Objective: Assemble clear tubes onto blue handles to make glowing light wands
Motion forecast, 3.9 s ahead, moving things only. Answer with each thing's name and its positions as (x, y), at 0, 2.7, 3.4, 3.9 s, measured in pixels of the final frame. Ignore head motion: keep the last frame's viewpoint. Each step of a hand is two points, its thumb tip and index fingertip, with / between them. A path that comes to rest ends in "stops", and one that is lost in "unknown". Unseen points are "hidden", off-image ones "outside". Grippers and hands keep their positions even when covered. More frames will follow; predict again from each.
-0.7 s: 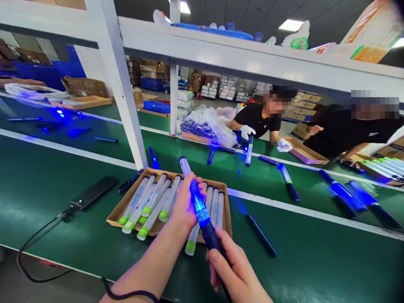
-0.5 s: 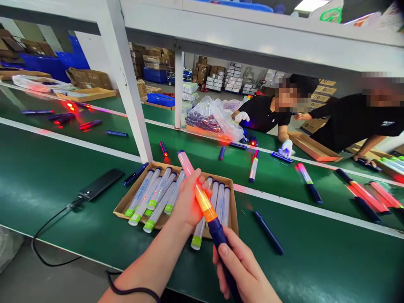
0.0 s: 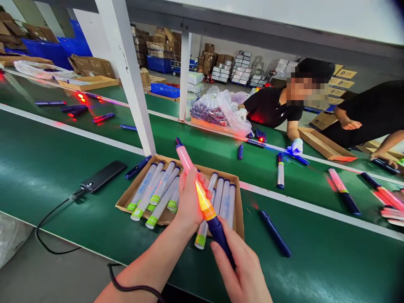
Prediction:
clear tube with green collar: (195, 181) (301, 165) stops
blue light handle: (223, 244) (321, 190) stops
blue light handle: hidden hidden (259, 242) (216, 266)
left hand: (201, 165)/(195, 174) (207, 180)/(207, 177) (198, 168)/(201, 170) (187, 166)/(195, 169)

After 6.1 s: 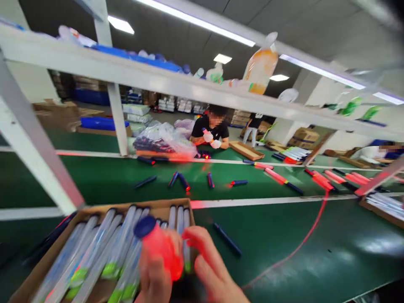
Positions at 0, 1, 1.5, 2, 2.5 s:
clear tube with green collar: (158, 244) (208, 166) (203, 186) stops
blue light handle: (183, 282) (219, 184) (217, 191) (212, 205) (212, 205)
clear tube with green collar: hidden (152, 244) (154, 236) (146, 234) (141, 238)
blue light handle: hidden hidden (217, 190) (200, 227) outside
left hand: (162, 236)/(169, 242) (150, 247)/(158, 245) (149, 222)/(154, 216) (130, 214)/(139, 212) (117, 217)/(130, 222)
right hand: (195, 258)/(183, 236) (209, 183)/(212, 179) (214, 190)/(216, 187) unknown

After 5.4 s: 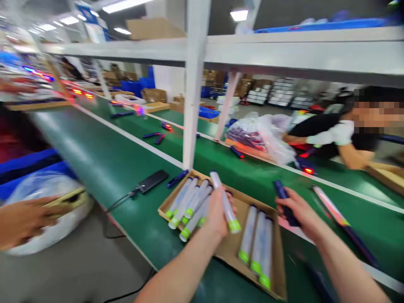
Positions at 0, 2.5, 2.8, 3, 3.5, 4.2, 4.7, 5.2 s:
clear tube with green collar: (225, 202) hidden (258, 219) (297, 173) (312, 189) stops
blue light handle: (286, 203) hidden (292, 288) (318, 218) (328, 218) stops
clear tube with green collar: hidden hidden hidden (222, 213) (222, 205) (222, 197) (230, 206) (229, 208)
blue light handle: hidden (221, 163) (221, 163) (221, 163) (237, 165) (262, 282) outside (261, 300)
left hand: (224, 186)/(226, 191) (251, 226)/(262, 217) (238, 203)/(251, 209) (230, 224)/(235, 211) (229, 201)/(226, 196) (215, 176)/(220, 179) (228, 181)/(231, 188) (223, 183)/(233, 189)

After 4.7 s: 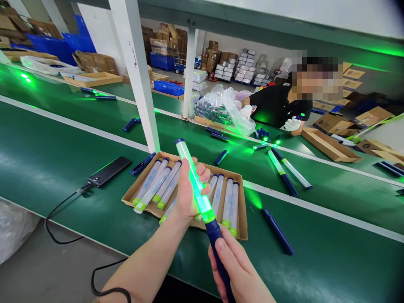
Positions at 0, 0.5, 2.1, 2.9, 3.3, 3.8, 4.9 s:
clear tube with green collar: (195, 181) (195, 183) (238, 165) (255, 152) stops
blue light handle: (220, 259) (220, 257) (272, 212) (255, 168) stops
clear tube with green collar: hidden hidden hidden hidden (145, 97) (173, 162) (188, 177)
blue light handle: hidden hidden hidden (220, 121) (209, 156) (209, 230) (209, 234)
left hand: (189, 156)/(194, 163) (186, 160)/(196, 164) (229, 178)/(223, 170) unknown
right hand: (215, 232)/(207, 230) (214, 233)/(203, 230) (245, 184)/(244, 171) (199, 145)/(202, 143) (204, 169)/(204, 164) (205, 229)/(203, 211) (205, 237)/(207, 214)

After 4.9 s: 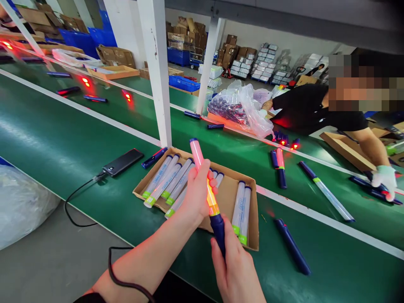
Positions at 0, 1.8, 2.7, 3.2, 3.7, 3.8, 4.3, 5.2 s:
clear tube with green collar: (205, 178) (302, 142) (291, 125) stops
blue light handle: (220, 240) (311, 169) (308, 140) (308, 140) (308, 140) (308, 140) (308, 140) hidden
clear tube with green collar: hidden (204, 182) hidden hidden (170, 175) (177, 178) (206, 174) (216, 184)
blue light handle: hidden hidden (144, 117) (161, 124) (191, 136) (201, 152) (248, 244) (242, 267)
left hand: (211, 158)/(206, 169) (211, 188)/(214, 182) unknown
right hand: (214, 240)/(217, 216) (276, 159)/(279, 159) (175, 150)/(177, 149) unknown

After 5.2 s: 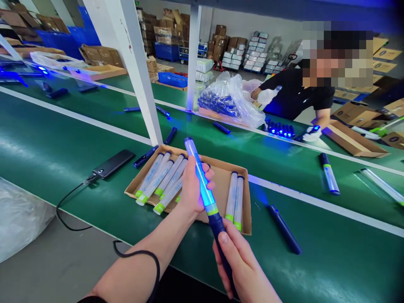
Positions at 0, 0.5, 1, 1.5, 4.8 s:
clear tube with green collar: (201, 177) (201, 177) (195, 165) (212, 170) hidden
blue light handle: (224, 252) (224, 256) (236, 251) (239, 254) hidden
left hand: (199, 150)/(201, 160) (196, 149)/(199, 161) (203, 139)/(196, 150) (222, 143)/(210, 150) (190, 159)/(190, 171)
right hand: (219, 231)/(212, 223) (217, 231)/(210, 222) (232, 233)/(224, 221) (230, 231)/(220, 224) (238, 138)/(239, 135)

